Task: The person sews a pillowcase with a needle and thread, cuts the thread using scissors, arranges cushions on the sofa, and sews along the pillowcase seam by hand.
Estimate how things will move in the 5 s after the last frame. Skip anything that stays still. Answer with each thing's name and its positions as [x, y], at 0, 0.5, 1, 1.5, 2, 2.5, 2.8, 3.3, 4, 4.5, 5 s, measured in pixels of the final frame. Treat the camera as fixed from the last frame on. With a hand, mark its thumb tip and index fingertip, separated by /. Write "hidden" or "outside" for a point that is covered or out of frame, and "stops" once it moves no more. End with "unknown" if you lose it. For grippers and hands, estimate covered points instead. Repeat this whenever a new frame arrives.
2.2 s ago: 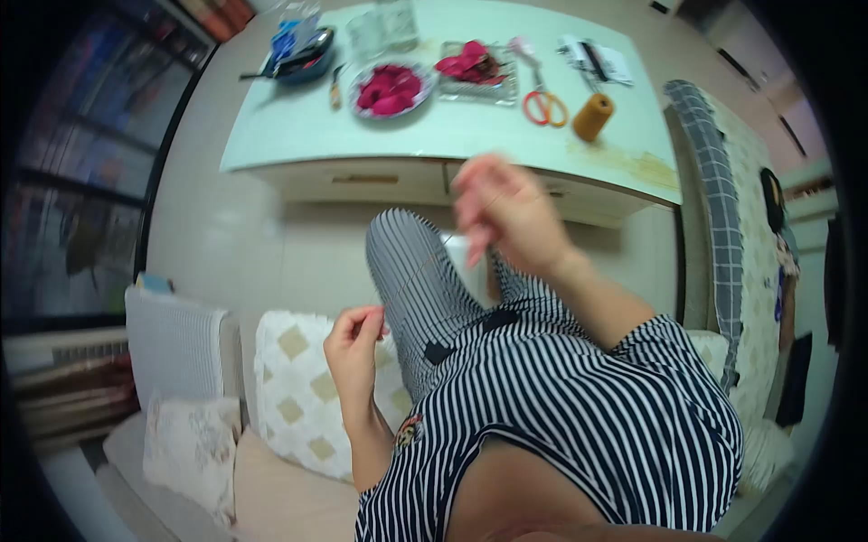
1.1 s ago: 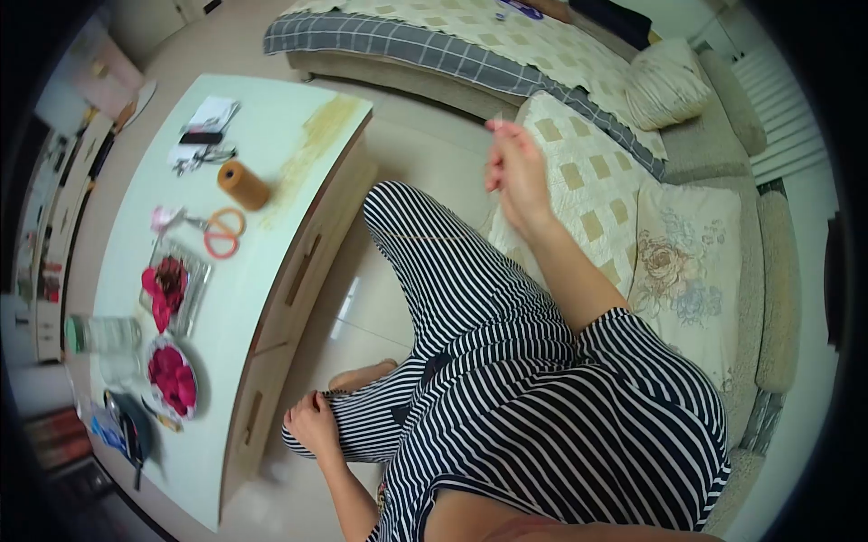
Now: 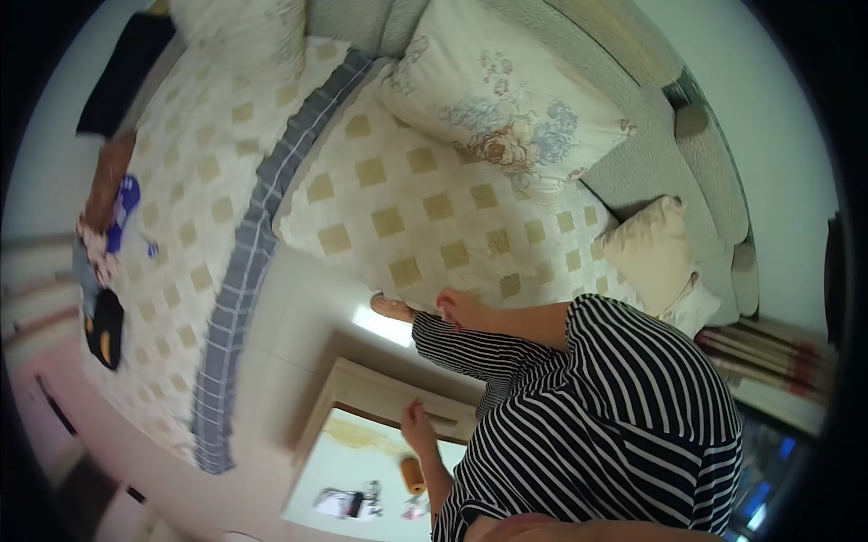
cream floral cushion with open seam: [502, 102] [499, 91] [486, 121] [542, 320] [645, 425] [664, 451] [671, 452] [672, 446] [658, 423] [662, 405] [671, 411]
cream floral cushion: [244, 34] [244, 34] [259, 3] [300, 32] [632, 256] [690, 350] [700, 369] [688, 360] [681, 346] stops
floral cushion with beige back: [651, 253] [651, 253] [651, 253] [651, 253] [651, 253] [651, 253] [651, 253] [651, 253] [591, 221] [645, 179] [265, 117]
left hand: [417, 405]/[417, 400] [263, 299]/[259, 300] outside outside [711, 212]/[708, 209] [730, 335]/[731, 329] [729, 358]/[730, 356] [708, 363]/[710, 354] [666, 277]/[668, 258] [722, 223]/[724, 197] [711, 255]/[719, 236]
right hand: [442, 303]/[439, 305] [553, 59]/[554, 61] [540, 124]/[543, 122] [647, 316]/[652, 316] [682, 468]/[689, 471] [690, 480]/[695, 479] [694, 480]/[696, 479] [692, 464]/[694, 463] [689, 439]/[690, 435] [694, 421]/[693, 418] [696, 426]/[697, 423]

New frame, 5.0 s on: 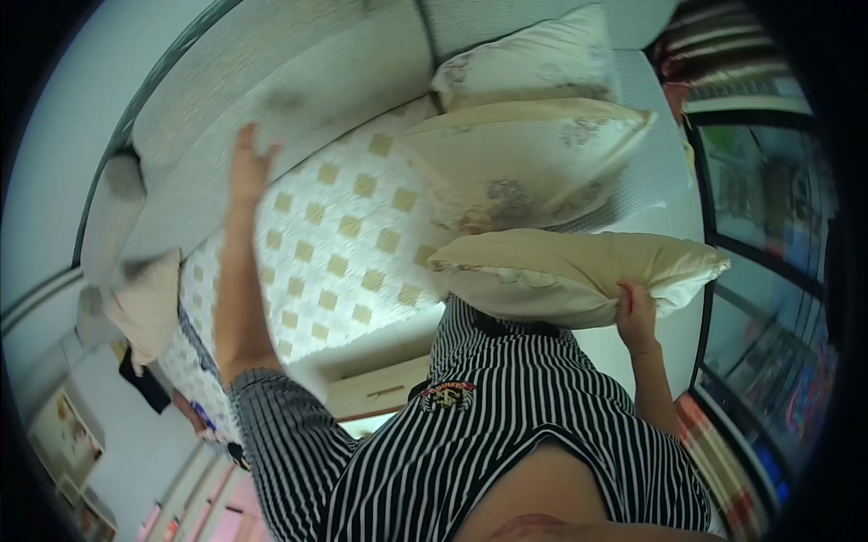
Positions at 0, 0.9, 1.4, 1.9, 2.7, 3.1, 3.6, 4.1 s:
cream floral cushion with open seam: [570, 275] [599, 274] [601, 271] [627, 294] [714, 291] [754, 212] [736, 125] [674, 105]
cream floral cushion: [522, 163] [522, 163] [522, 163] [522, 163] [515, 131] [437, 207] [565, 310] [565, 310]
cream floral cushion: [529, 65] [561, 65] [244, 155] [524, 336] stops
left hand: [276, 142]/[251, 122] [496, 81]/[489, 79] [101, 256]/[97, 261] [448, 191]/[430, 193] [439, 131]/[427, 133] [428, 187]/[414, 191] [651, 157]/[647, 139] [631, 109]/[634, 86]
right hand: [624, 292]/[623, 285] [647, 305]/[649, 298] [644, 284]/[648, 277] [678, 311]/[683, 306] [744, 306]/[747, 302] [772, 206]/[775, 204] [759, 185]/[755, 181] [730, 260]/[727, 258]

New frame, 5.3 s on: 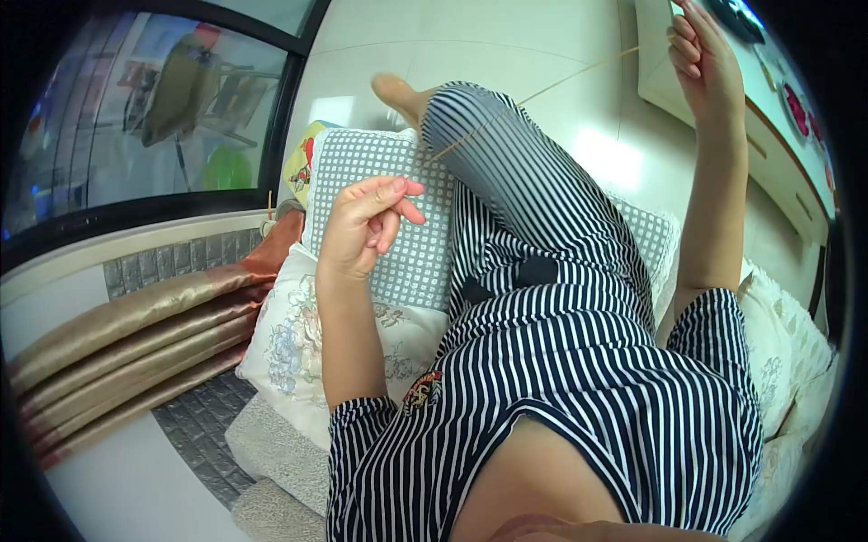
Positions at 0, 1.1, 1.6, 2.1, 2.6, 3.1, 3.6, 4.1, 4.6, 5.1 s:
needle with yellow thread: [674, 14] [545, 167] [527, 169] [513, 182] [507, 171] [528, 154] [537, 150] [528, 146] [525, 143] [527, 135]
left hand: [395, 180]/[416, 190] [519, 158]/[530, 176] [468, 153]/[496, 168] [502, 185]/[507, 192] [435, 150]/[452, 152] [459, 184]/[474, 156] [488, 173]/[516, 180] [494, 155]/[508, 142] [453, 144]/[456, 132] [491, 153]/[519, 155]
right hand: [689, 6]/outside [557, 160]/[548, 113] [539, 169]/[536, 161] [524, 180]/[525, 172] [519, 180]/[518, 169] [544, 163]/[539, 151] [552, 151]/[546, 142] [545, 154]/[541, 146] [541, 149]/[538, 138] [544, 137]/[540, 128]

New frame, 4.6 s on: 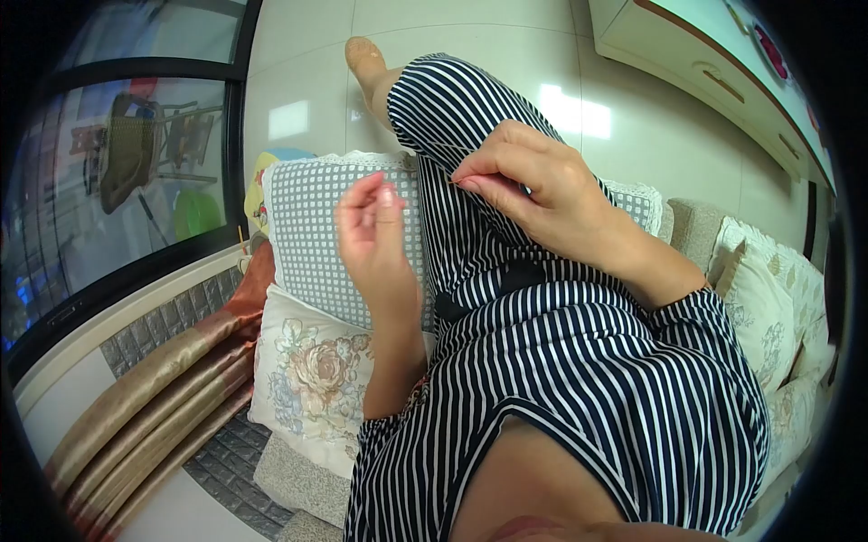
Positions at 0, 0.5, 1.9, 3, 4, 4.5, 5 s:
cream floral cushion with open seam: [323, 374] [323, 374] [323, 374] [323, 374] [331, 411] [269, 430] hidden
left hand: [376, 194]/[379, 174] [419, 195]/[453, 186] [426, 188]/[414, 171] [459, 212]/[429, 221] [347, 348]/[333, 354] [224, 451]/[219, 456] outside/[106, 519]
right hand: [472, 185]/[466, 172] [472, 169]/[466, 159] [458, 201]/[459, 186] [485, 163]/[482, 153] [383, 210]/[352, 202] [346, 145]/[338, 151] unknown

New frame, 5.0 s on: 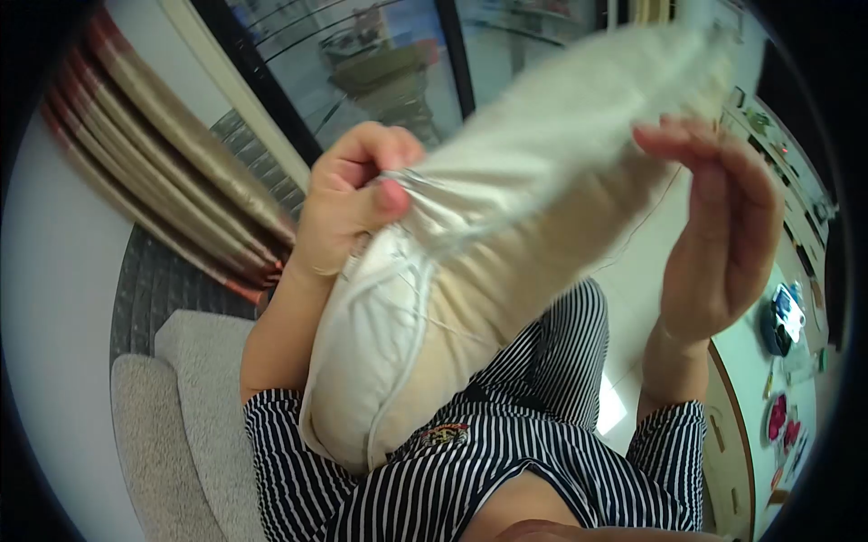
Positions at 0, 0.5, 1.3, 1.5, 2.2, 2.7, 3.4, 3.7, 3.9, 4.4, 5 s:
needle with yellow thread: hidden [644, 174] hidden hidden hidden [528, 211] hidden hidden hidden hidden hidden
cream floral cushion with open seam: [502, 244] [583, 295] [602, 247] [596, 246] [531, 272] [529, 235] [530, 217] [542, 210] [546, 203] [559, 211] [555, 214]
left hand: [397, 194]/[390, 168] [519, 172]/[527, 160] [518, 339]/[554, 299] [513, 338]/[537, 286] [387, 306]/[379, 304] [483, 319]/[486, 292] [477, 307]/[485, 283] [479, 296]/[487, 281] [490, 306]/[504, 281] [501, 331]/[497, 305] [494, 327]/[498, 325]
right hand: [720, 174]/[701, 126] [662, 204]/[663, 195] [591, 282]/[579, 250] [594, 276]/[595, 259] [581, 272]/[582, 254] [560, 272]/[560, 252] [571, 272]/[560, 238] [593, 277]/[591, 243] [599, 268]/[605, 243] [603, 274]/[610, 248] [599, 274]/[609, 249]

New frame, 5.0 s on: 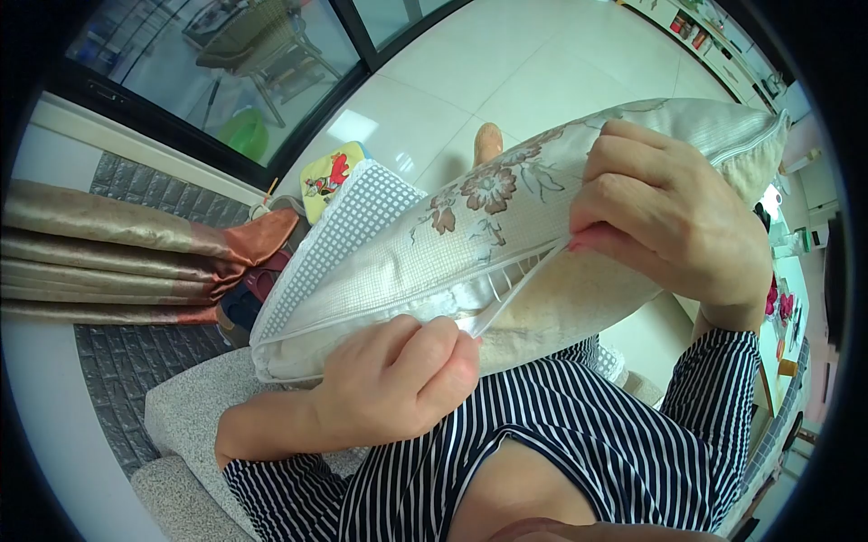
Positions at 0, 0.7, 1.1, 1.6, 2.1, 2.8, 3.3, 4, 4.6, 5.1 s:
needle with yellow thread: hidden hidden [589, 130] [588, 126] [600, 127] [602, 123] [605, 129] [594, 132] [587, 131] [493, 234]
cream floral cushion with open seam: [522, 248] [504, 260] [513, 254] [514, 251] [526, 248] [529, 245] [529, 248] [501, 257] [497, 258] [503, 256]
left hand: [454, 345]/[457, 348] [403, 317]/[403, 282] [434, 275]/[445, 246] [401, 256]/[423, 249] [431, 266]/[423, 257] [411, 311]/[414, 282] [404, 325]/[422, 302] [407, 345]/[398, 327] [384, 311]/[390, 294] [399, 321]/[395, 305]
right hand: [585, 247]/[598, 215] [591, 256]/[601, 222] [590, 252]/[604, 217] [593, 244]/[605, 209] [603, 243]/[614, 208] [608, 233]/[622, 196] [610, 244]/[624, 207] [614, 259]/[625, 219] [614, 257]/[623, 217] [503, 340]/[510, 308]

